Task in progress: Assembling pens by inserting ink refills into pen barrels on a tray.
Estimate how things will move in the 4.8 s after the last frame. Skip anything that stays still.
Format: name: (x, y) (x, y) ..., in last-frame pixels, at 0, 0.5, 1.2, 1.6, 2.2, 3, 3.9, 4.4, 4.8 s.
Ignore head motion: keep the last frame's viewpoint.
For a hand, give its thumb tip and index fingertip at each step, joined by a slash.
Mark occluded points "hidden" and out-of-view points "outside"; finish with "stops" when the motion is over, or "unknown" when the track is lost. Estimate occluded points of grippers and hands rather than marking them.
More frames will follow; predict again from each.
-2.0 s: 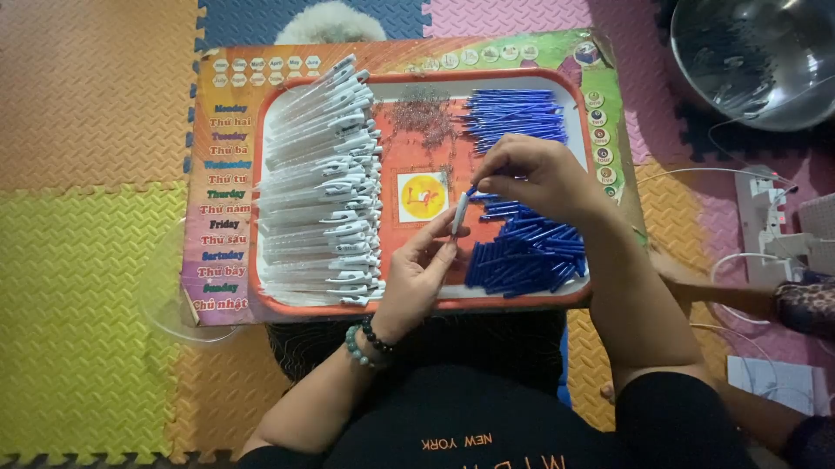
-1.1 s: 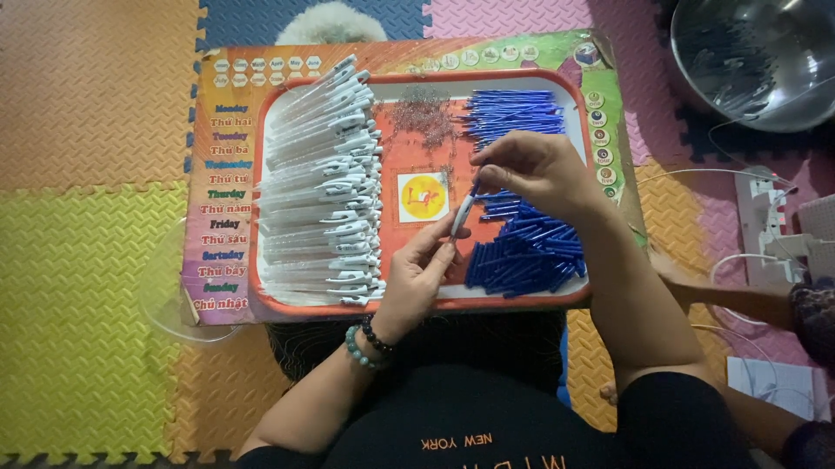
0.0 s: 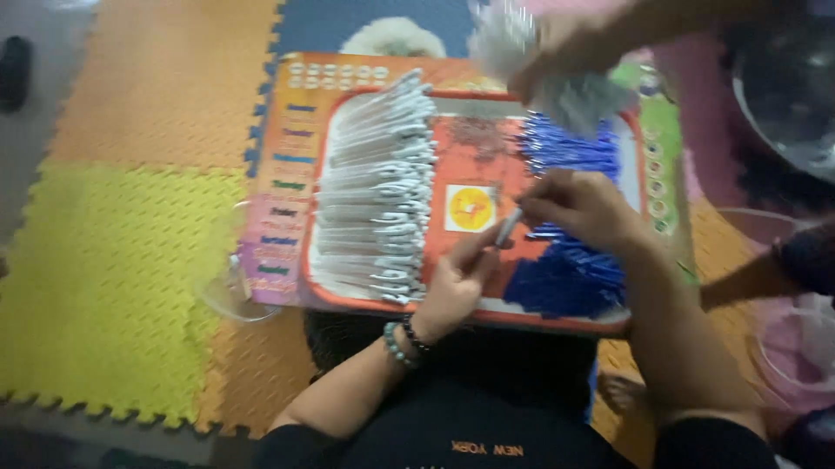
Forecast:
clear pen barrel with white clip: (508, 228) (514, 230) (516, 235) (516, 235) (523, 244) (513, 231) (513, 231) (514, 229) (485, 242)
left hand: (496, 256)/(505, 223) (498, 261)/(507, 228) (501, 266)/(514, 230) (501, 268)/(512, 232) (507, 277)/(517, 241) (497, 255)/(504, 231) (500, 254)/(508, 229) (502, 255)/(509, 228) (478, 279)/(484, 240)
right hand: (528, 207)/(526, 206) (536, 212)/(534, 210) (539, 218)/(530, 205) (541, 226)/(528, 209) (545, 232)/(539, 222) (536, 210)/(526, 202) (533, 205)/(522, 199) (529, 205)/(524, 207) (555, 171)/(551, 162)

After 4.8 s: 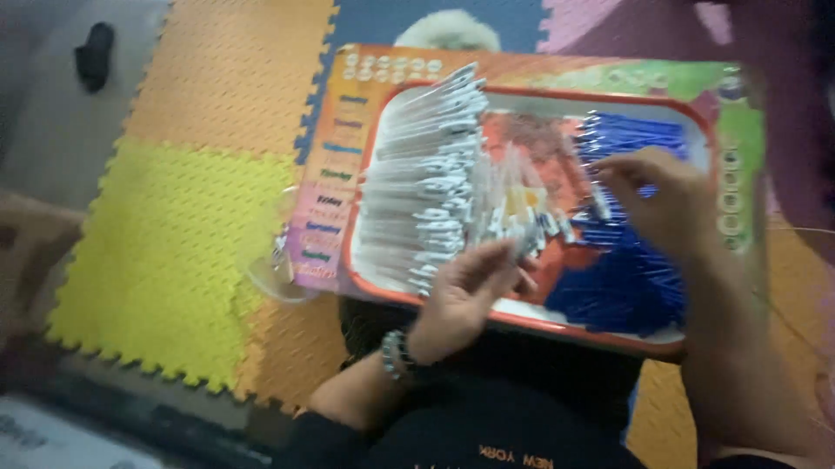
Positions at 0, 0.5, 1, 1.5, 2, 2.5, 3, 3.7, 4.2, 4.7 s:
clear pen barrel with white clip: (524, 244) (228, 214) hidden hidden hidden hidden hidden hidden hidden hidden
blue ink refill: hidden hidden hidden hidden (643, 168) (652, 160) (665, 142) (645, 161) (597, 219) (602, 228)
left hand: (515, 281)/(524, 242) (238, 237)/(229, 216) (248, 234)/(234, 212) (358, 212)/(353, 183) (387, 254)/(424, 207) (492, 268)/(513, 236) (456, 229)/(473, 198) (485, 225)/(500, 200) (499, 209)/(516, 186) (544, 196)/(570, 185)
right hand: (607, 174)/(603, 164) (629, 203)/(624, 190) (621, 203)/(623, 195) (632, 181)/(622, 174) (624, 165)/(618, 155) (618, 167)/(626, 154) (650, 147)/(646, 156) (625, 156)/(633, 147) (593, 208)/(598, 201) (586, 221)/(598, 210)

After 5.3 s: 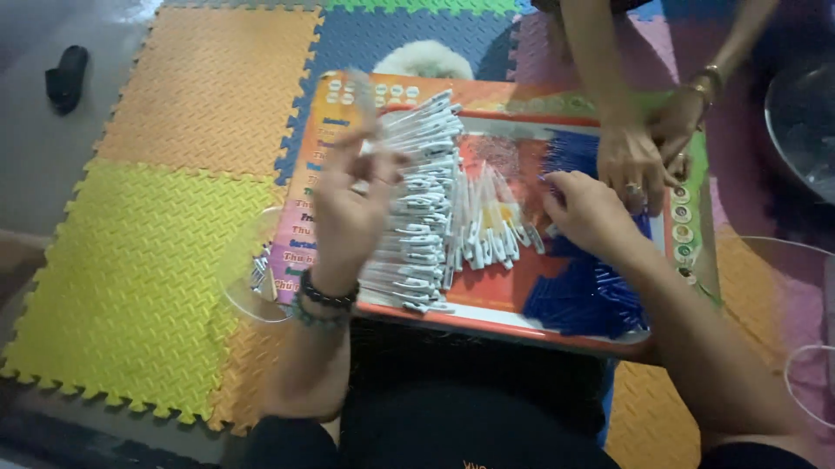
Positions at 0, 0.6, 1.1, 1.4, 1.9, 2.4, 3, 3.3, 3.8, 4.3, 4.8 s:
clear pen barrel with white clip: (364, 115) (530, 250) (525, 211) (531, 221) (524, 241) (520, 244) (517, 240) (521, 241) (522, 242) (503, 233) (517, 241)
blue ink refill: hidden hidden (612, 166) (612, 179) (584, 195) (564, 204) (589, 181) (577, 188) (535, 225) (506, 226) (520, 237)
left hand: (391, 157)/(384, 130) (524, 277)/(528, 246) (522, 243)/(526, 211) (523, 253)/(530, 219) (515, 272)/(519, 236) (509, 275)/(516, 238) (503, 277)/(512, 241) (505, 279)/(513, 241) (507, 275)/(515, 242) (496, 265)/(501, 231) (503, 272)/(509, 239)
right hand: (547, 199)/(545, 186) (539, 200)/(546, 196) (561, 184)/(567, 167) (557, 188)/(568, 175) (539, 215)/(547, 203) (537, 221)/(533, 215) (597, 168)/(616, 123) (592, 172)/(609, 123) (545, 201)/(554, 191) (563, 211)/(568, 202) (537, 214)/(534, 210)

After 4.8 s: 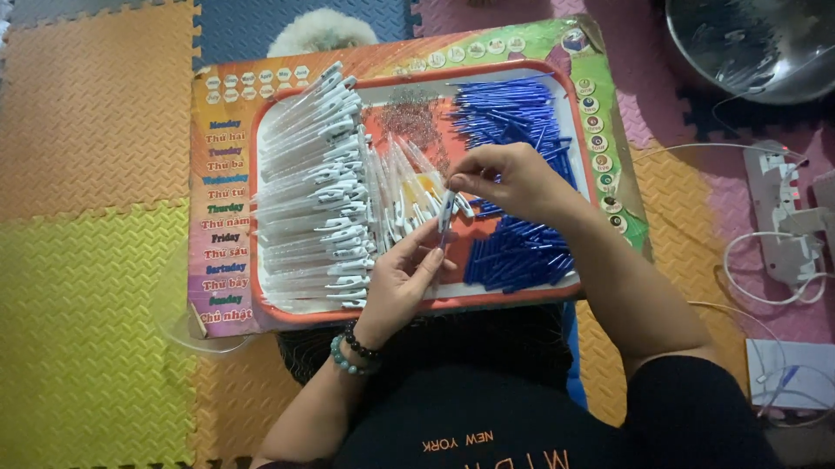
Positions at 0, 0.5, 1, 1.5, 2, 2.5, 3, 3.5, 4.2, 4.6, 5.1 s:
clear pen barrel with white clip: (445, 218) (445, 218) (444, 228) (443, 212) (412, 235) (430, 229) (447, 231) (450, 235) (461, 236) (463, 235) (442, 231)
blue ink refill: (446, 212) (446, 213) (451, 202) (526, 132) hidden hidden hidden hidden hidden hidden hidden
blue ink refill: hidden hidden hidden hidden hidden (491, 164) (491, 176) (490, 186) (505, 158) (487, 184) (442, 227)
left hand: (437, 253)/(437, 217) (438, 254)/(439, 219) (437, 254)/(437, 213) (438, 199)/(456, 188) (408, 217)/(427, 205) (446, 255)/(425, 212) (456, 258)/(442, 213) (459, 262)/(446, 216) (463, 270)/(457, 227) (460, 263)/(457, 221) (446, 259)/(435, 217)
right hand: (455, 186)/(453, 182) (460, 181)/(449, 182) (462, 161)/(458, 161) (542, 78)/(539, 80) (477, 167)/(479, 163) (461, 177)/(454, 152) (445, 209)/(445, 190) (456, 214)/(454, 201) (525, 130)/(499, 121) (496, 158)/(475, 146) (495, 142)/(498, 135)

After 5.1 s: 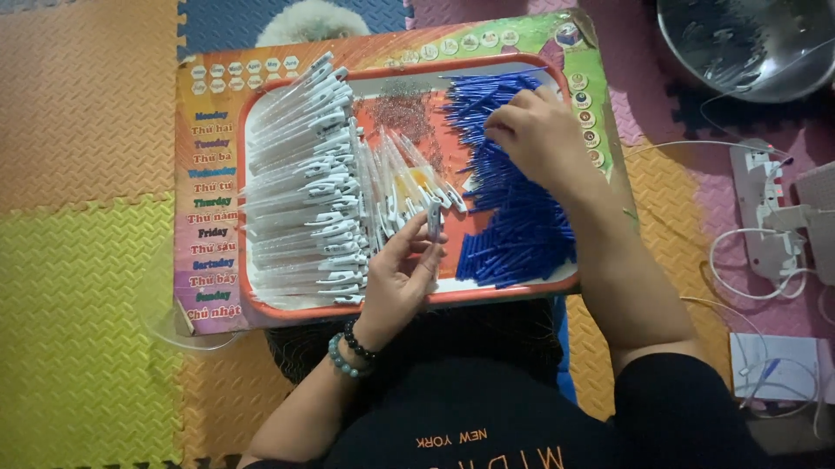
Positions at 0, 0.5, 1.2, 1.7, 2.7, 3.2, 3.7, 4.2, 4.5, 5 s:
clear pen barrel with white clip: (433, 221) (437, 216) (443, 216) (444, 219) (445, 218) (445, 219) (178, 223) (141, 284) hidden hidden
blue pen plunger: hidden (451, 164) (457, 181) (456, 186) (454, 195) (454, 196) hidden hidden hidden hidden
left hand: (437, 250)/(426, 207) (435, 247)/(429, 211) (437, 250)/(436, 217) (441, 249)/(441, 217) (436, 250)/(440, 219) (438, 251)/(440, 219) (196, 256)/(181, 228) (133, 282)/(99, 282) (239, 216)/(238, 205) (396, 219)/(414, 203)
right hand: (487, 131)/(490, 124) (464, 166)/(458, 160) (467, 165)/(459, 152) (462, 177)/(458, 164) (459, 193)/(452, 188) (458, 193)/(453, 189) (481, 130)/(485, 119) (470, 155)/(467, 148) (460, 162)/(462, 157) (458, 154)/(453, 143)

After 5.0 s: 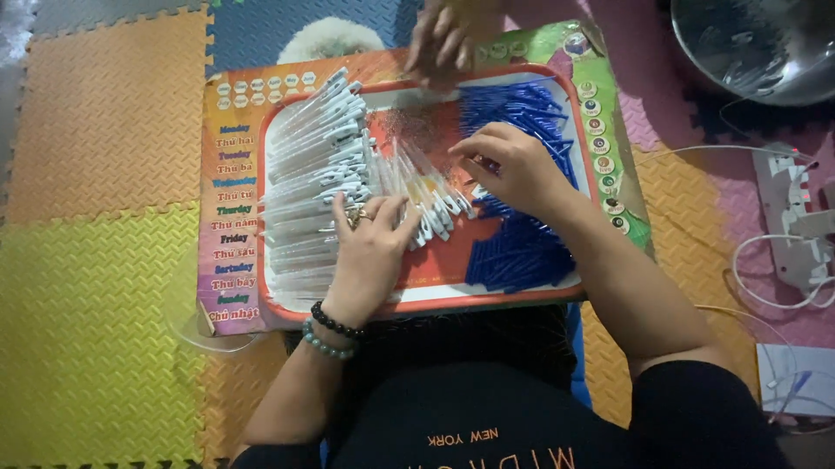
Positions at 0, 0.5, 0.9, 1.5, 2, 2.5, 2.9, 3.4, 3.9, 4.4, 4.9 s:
blue ink refill: hidden hidden hidden hidden hidden hidden hidden hidden (449, 154) (470, 175) (470, 188)
left hand: (404, 227)/(421, 212) (409, 210)/(413, 203) (438, 270)/(446, 265) (436, 256)/(428, 216) stops
right hand: (462, 164)/(458, 154) (471, 136)/(470, 125) (476, 131)/(474, 121) (453, 204)/(452, 187) (471, 189)/(461, 186) (493, 156)/(494, 147) (499, 152)/(500, 141) (484, 149)/(488, 146) (474, 165)/(467, 167) (457, 201)/(456, 192) (455, 216)/(445, 198)

